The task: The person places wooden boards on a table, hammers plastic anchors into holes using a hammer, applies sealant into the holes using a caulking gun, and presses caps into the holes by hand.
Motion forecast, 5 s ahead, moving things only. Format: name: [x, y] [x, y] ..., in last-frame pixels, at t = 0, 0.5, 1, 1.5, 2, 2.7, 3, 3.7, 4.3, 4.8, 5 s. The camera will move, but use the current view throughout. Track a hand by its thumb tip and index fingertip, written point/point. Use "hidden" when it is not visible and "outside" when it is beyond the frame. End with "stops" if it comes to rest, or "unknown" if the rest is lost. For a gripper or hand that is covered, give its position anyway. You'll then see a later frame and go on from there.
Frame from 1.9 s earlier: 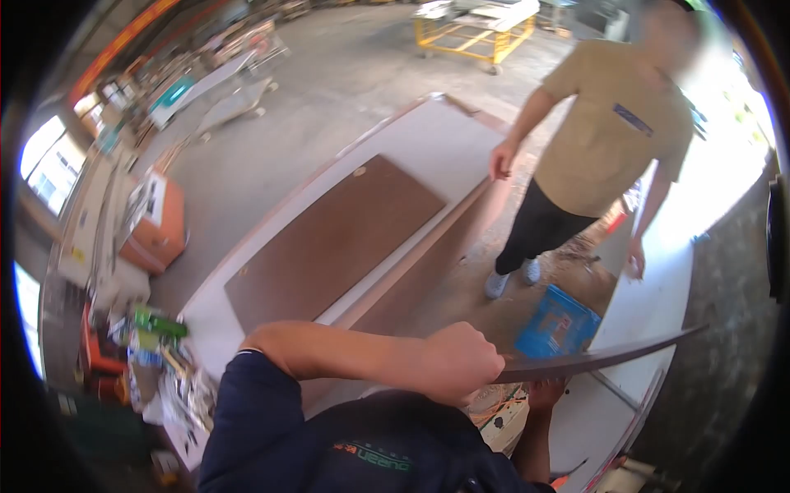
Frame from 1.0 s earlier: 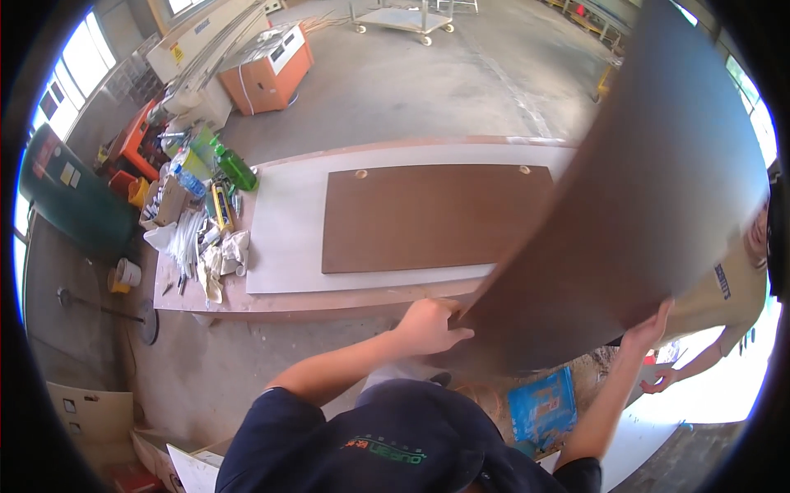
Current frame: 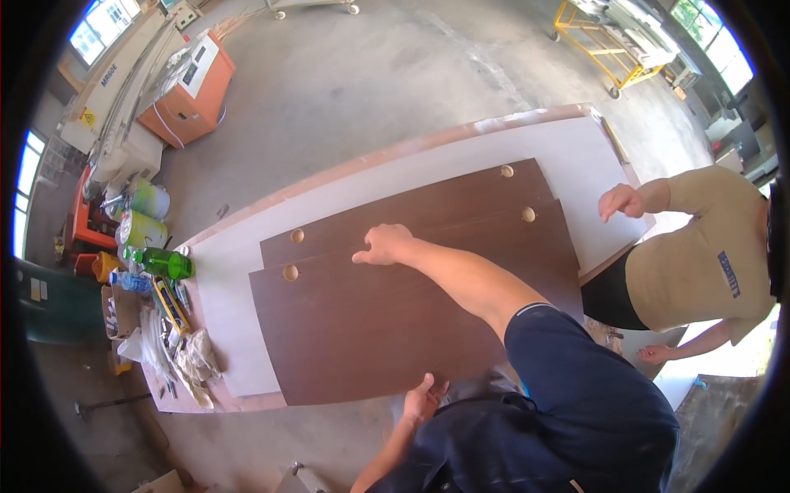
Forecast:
brown wooden board with hinge holes: [413, 311] [450, 281] [442, 280] [455, 282] stops
wooden-handled hammer: [612, 138] [612, 138] [612, 138] [612, 138] [606, 137] [592, 114] [588, 131] [555, 230] [514, 307] [553, 264] [584, 239]
strip of white plastic anchors: hidden hidden hidden hidden hidden hidden hidden [476, 260] [492, 286] [549, 259] [511, 231]
left hand: [430, 375]/[435, 370] [426, 353]/[421, 353] [430, 291]/[419, 262] [420, 297]/[406, 270] [490, 248]/[476, 224] [490, 255]/[483, 221] [494, 246]/[487, 217] [476, 267]/[477, 275] [487, 292]/[495, 294] [547, 263]/[547, 265] [507, 239]/[504, 241]
right hand: [357, 257]/[374, 249] [444, 243]/[445, 233] [550, 318]/[555, 310] [578, 225]/[581, 217] [610, 156]/[612, 149] [592, 126]/[593, 126] [592, 132]/[594, 136] [539, 236]/[536, 236] [519, 335]/[507, 318] [543, 300]/[531, 307] [568, 276]/[572, 274]

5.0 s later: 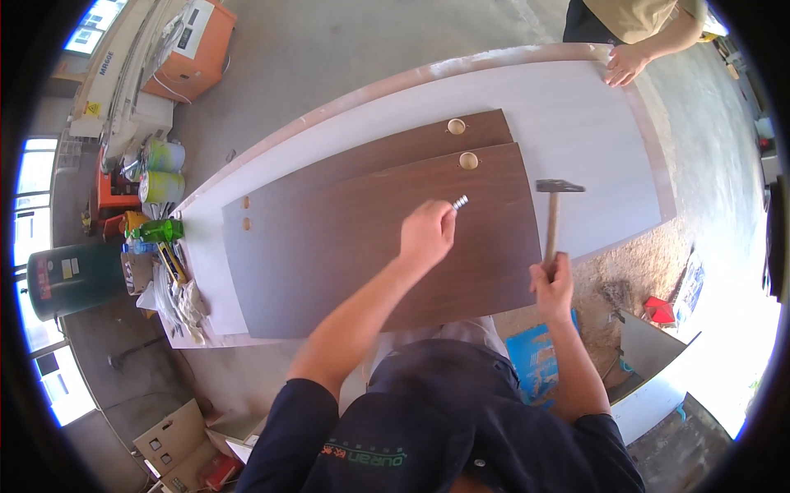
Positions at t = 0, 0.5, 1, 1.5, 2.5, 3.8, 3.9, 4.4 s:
wooden-handled hammer: [552, 230] [524, 189] [514, 183] [523, 170] [506, 178] [495, 172] [496, 171] [519, 182]
strip of white plastic anchors: [459, 203] [478, 167] [476, 169] [480, 169] [466, 169] [461, 172] [460, 173] [469, 165]
left hand: [452, 212]/[449, 214] [472, 173]/[470, 172] [471, 177]/[471, 171] [473, 179]/[471, 173] [463, 180]/[459, 182] [457, 180]/[451, 187] [456, 180]/[451, 186] [465, 171]/[457, 174]
right hand: [532, 266]/[539, 263] [539, 228]/[541, 201] [535, 224]/[529, 199] [544, 217]/[541, 190] [540, 221]/[530, 197] [527, 221]/[518, 194] [530, 220]/[523, 193] [538, 235]/[538, 209]

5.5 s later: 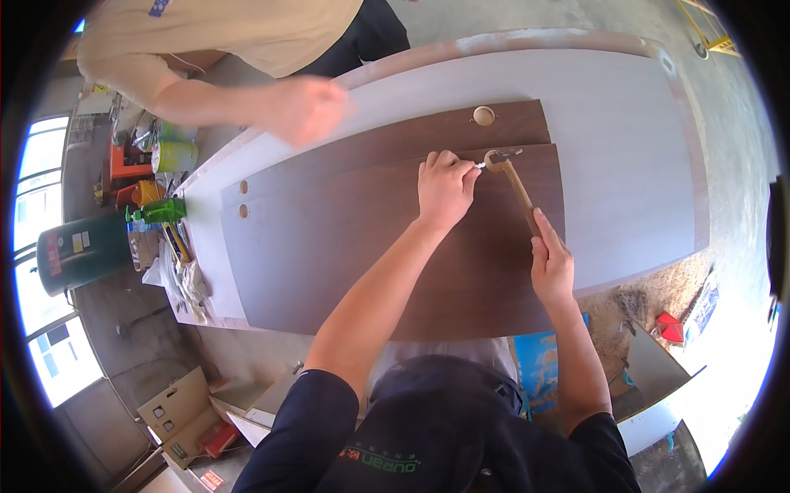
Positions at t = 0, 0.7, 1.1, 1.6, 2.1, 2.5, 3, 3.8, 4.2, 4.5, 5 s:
wooden-handled hammer: [522, 195] [534, 196] [522, 190] [552, 149] [534, 141] [534, 141] [533, 142] [520, 135] stops
strip of white plastic anchors: [479, 165] [480, 169] [465, 158] [491, 128] [491, 124] [491, 127] [482, 125] [469, 130] [472, 130] [472, 130] [460, 123]
left hand: [473, 170]/[472, 170] [477, 174]/[472, 174] [458, 162]/[456, 158] [484, 136]/[482, 135] [482, 130]/[487, 125] [481, 133]/[487, 129] [478, 132]/[480, 135] [462, 139]/[463, 141] [464, 139]/[466, 141] [465, 137]/[467, 139] [456, 126]/[457, 127]
right hand: [541, 239]/[540, 211] [544, 240]/[543, 211] [549, 237]/[543, 208] [577, 193]/[570, 167] [568, 173]/[556, 148] [573, 175]/[560, 149] [578, 173]/[564, 147] [563, 165]/[546, 139] [562, 166]/[542, 144] [561, 169]/[542, 145] [561, 167]/[550, 137]

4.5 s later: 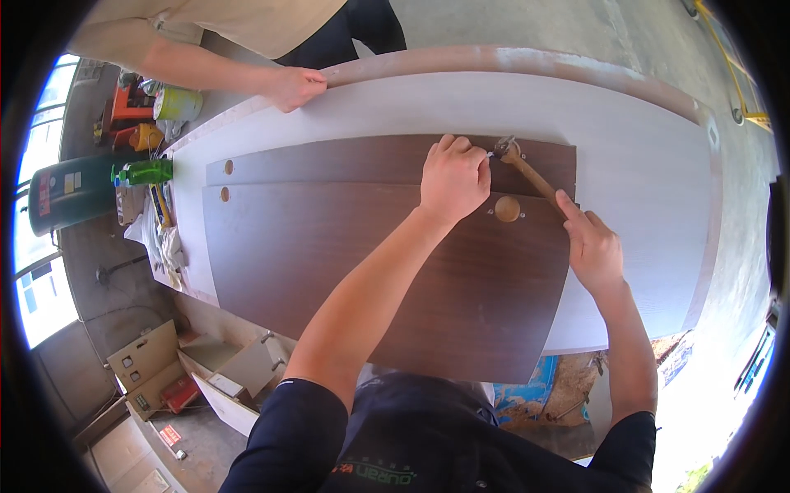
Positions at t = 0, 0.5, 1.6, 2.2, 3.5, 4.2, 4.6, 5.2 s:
wooden-handled hammer: [537, 180] [541, 180] [319, 162] [297, 158] [289, 152] [272, 158] [264, 144] [265, 149]
strip of white plastic anchors: [489, 154] [477, 145] [261, 165] [270, 164] [252, 163] [257, 166] [257, 165] hidden
left hand: [480, 160]/[481, 163] [472, 148]/[473, 149] [255, 171]/[257, 170] [264, 170]/[266, 170] [247, 171]/[249, 169] [251, 173]/[255, 173] [252, 173]/[256, 173] [246, 172]/[250, 171]
right hand: [575, 224]/[563, 195] [577, 226]/[576, 195] [348, 188]/[332, 166] [328, 168]/[299, 153] [324, 156]/[288, 150] [302, 165]/[272, 154] [291, 159]/[261, 148] [291, 160]/[263, 151]

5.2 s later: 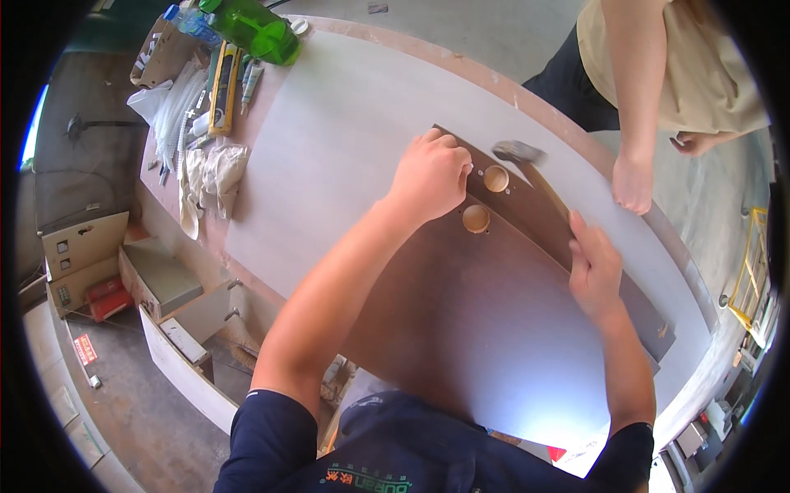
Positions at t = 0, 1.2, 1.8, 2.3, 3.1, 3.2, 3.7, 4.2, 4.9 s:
wooden-handled hammer: [546, 192] [531, 253] [533, 251] [530, 256] [553, 264] [551, 263] [551, 264] [549, 266] hidden
left hand: [459, 165]/[464, 167] [473, 224]/[481, 225] [477, 226]/[489, 225] [446, 221]/[453, 216] [418, 204]/[434, 195] [417, 205]/[430, 197] [453, 198]/[455, 199] [446, 198]/[447, 198] [438, 195]/[438, 193]
right hand: [573, 239]/[568, 211] [545, 302]/[547, 279] [553, 305]/[550, 279] [550, 302]/[548, 277] [550, 310]/[562, 284] [545, 312]/[557, 285] stops

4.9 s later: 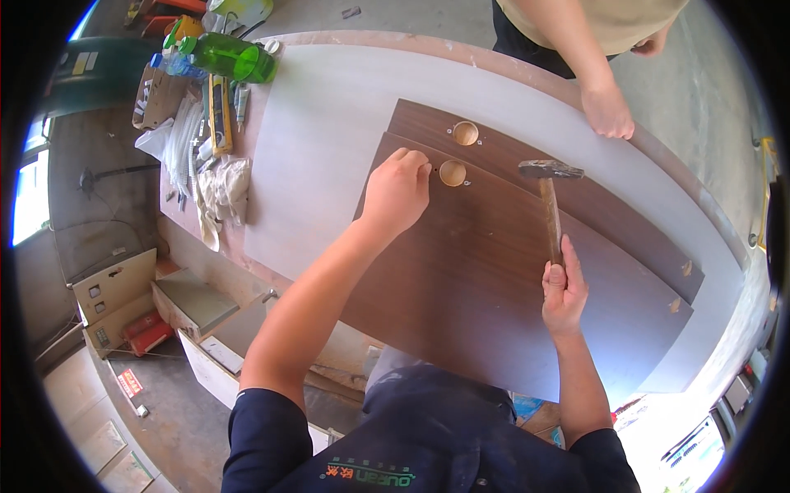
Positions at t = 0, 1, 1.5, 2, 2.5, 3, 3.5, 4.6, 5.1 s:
wooden-handled hammer: hidden [553, 218] [547, 217] [494, 205] [486, 194] [483, 188] [350, 190] [321, 214] [321, 214]
left hand: [422, 166]/[422, 165] [424, 180]/[425, 172] [430, 179]/[430, 173] [405, 192]/[384, 165] [392, 200]/[368, 183] [395, 194]/[374, 180] [350, 249]/[336, 237] [278, 230]/[280, 222] [268, 292]/[275, 301]

